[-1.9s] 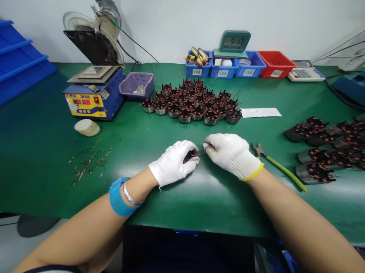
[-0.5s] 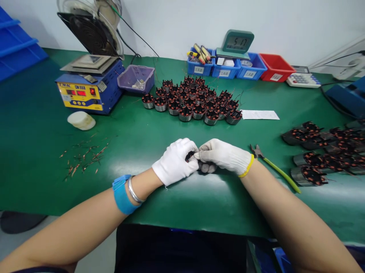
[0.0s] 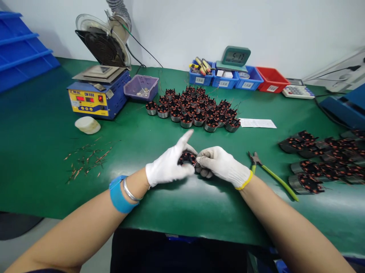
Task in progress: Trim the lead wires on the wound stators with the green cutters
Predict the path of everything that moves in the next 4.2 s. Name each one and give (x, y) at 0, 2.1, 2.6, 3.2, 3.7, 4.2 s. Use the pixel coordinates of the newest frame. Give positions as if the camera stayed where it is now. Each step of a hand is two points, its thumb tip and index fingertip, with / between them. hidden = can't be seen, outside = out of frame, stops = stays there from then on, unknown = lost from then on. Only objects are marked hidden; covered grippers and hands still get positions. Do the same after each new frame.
green-handled cutters: (264, 168) (264, 168) (264, 168) (264, 168) (250, 170) (226, 148)
copper-wound stator: (188, 159) hidden hidden (179, 159) (179, 156) (177, 152)

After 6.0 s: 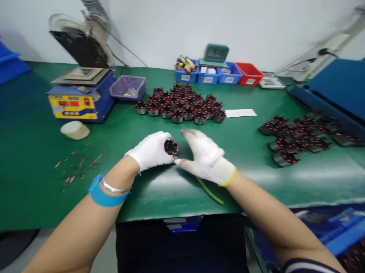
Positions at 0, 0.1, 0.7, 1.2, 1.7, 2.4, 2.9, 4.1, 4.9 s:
copper-wound stator: (171, 147) (175, 149) (225, 141) (279, 128) hidden hidden hidden hidden hidden
copper-wound stator: (219, 116) (219, 116) (219, 116) (219, 116) (219, 116) (219, 116) (219, 116) (219, 116) (206, 135)
bunch of wound stators: (297, 138) (297, 138) (297, 138) (297, 138) (297, 138) (297, 138) (312, 131) (310, 117) (310, 117)
left hand: (176, 158)/(171, 147) (181, 157)/(176, 145) (184, 137)/(175, 127) (186, 140)/(179, 132) (189, 141)/(182, 133) (183, 130)/(176, 123) (185, 131)/(178, 126) (185, 134)/(176, 130) (168, 143)/(148, 130)
right hand: (178, 160)/(180, 134) (177, 156)/(171, 135) (220, 145)/(222, 145) (275, 133)/(278, 124) (238, 130)/(241, 122) (200, 144)/(200, 129) (277, 135)/(321, 133) (262, 107)/(266, 99) (205, 141)/(204, 129)

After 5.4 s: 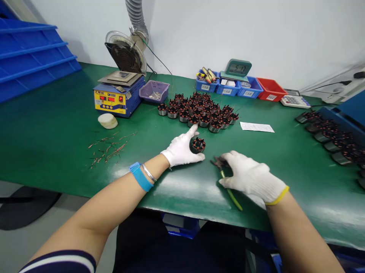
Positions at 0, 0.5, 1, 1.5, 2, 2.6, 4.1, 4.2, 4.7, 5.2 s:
green-handled cutters: (226, 177) (250, 166) stops
copper-wound stator: (197, 146) (184, 157) (187, 157) (188, 156) (193, 154) (193, 158) (194, 159) (194, 160) (195, 160) (200, 161)
left hand: (203, 156)/(196, 124) (188, 171)/(183, 126) (189, 167)/(195, 131) (187, 167)/(196, 132) (201, 164)/(195, 131) (197, 169)/(196, 129) (190, 145)/(185, 148) (181, 144)/(177, 146) (201, 169)/(203, 156) (206, 169)/(204, 160)
right hand: (222, 179)/(220, 163) (206, 163)/(204, 147) (202, 171)/(203, 170) (200, 157)/(201, 160) (205, 148)/(201, 140) (202, 160)/(196, 154) (203, 166)/(203, 170) (203, 166)/(204, 171) (208, 162)/(209, 170) (216, 162)/(220, 170)

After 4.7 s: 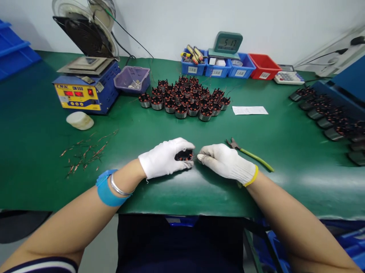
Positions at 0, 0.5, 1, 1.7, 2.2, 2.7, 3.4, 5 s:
copper-wound stator: (184, 155) (188, 156) (189, 157) (187, 157) (189, 158) (190, 160) (184, 161) (193, 159)
left hand: (192, 164)/(194, 150) (197, 164)/(195, 154) (195, 161)/(193, 154) (191, 161)/(193, 157) (192, 161)/(193, 159) (192, 164)/(194, 161) (187, 171)/(197, 143) unknown
right hand: (200, 156)/(201, 164) (207, 156)/(213, 163) (201, 138)/(205, 141) (204, 160)/(203, 163) (202, 166)/(199, 162) (199, 170)/(198, 169) (190, 166)/(196, 170) (206, 156)/(207, 163)

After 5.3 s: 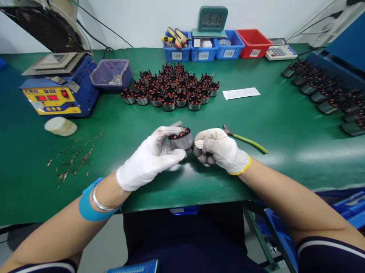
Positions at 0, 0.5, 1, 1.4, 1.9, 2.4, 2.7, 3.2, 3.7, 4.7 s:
green-handled cutters: (236, 138) (236, 138) (236, 138) (236, 138) (236, 138) (211, 147) (210, 136) (186, 154) (191, 153) (196, 157)
copper-wound stator: (181, 139) (184, 146) (175, 148) (173, 146) (163, 142) (164, 141) (161, 140) (161, 140) (154, 145) (154, 145)
left hand: (186, 156)/(182, 142) (180, 139)/(186, 148) (189, 156)/(182, 136) (183, 152)/(174, 136) (175, 147)/(169, 135) (170, 141)/(169, 142) (170, 138)/(170, 141) (171, 138)/(172, 140) (147, 110)/(154, 117) (132, 99)/(123, 92)
right hand: (194, 147)/(197, 152) (195, 146)/(198, 152) (188, 149)/(194, 155) (190, 148)/(184, 131) (223, 154)/(237, 125) (222, 155)/(221, 139) (210, 150)/(204, 125) (187, 162)/(177, 146) (195, 164)/(189, 148) (213, 131)/(225, 107)

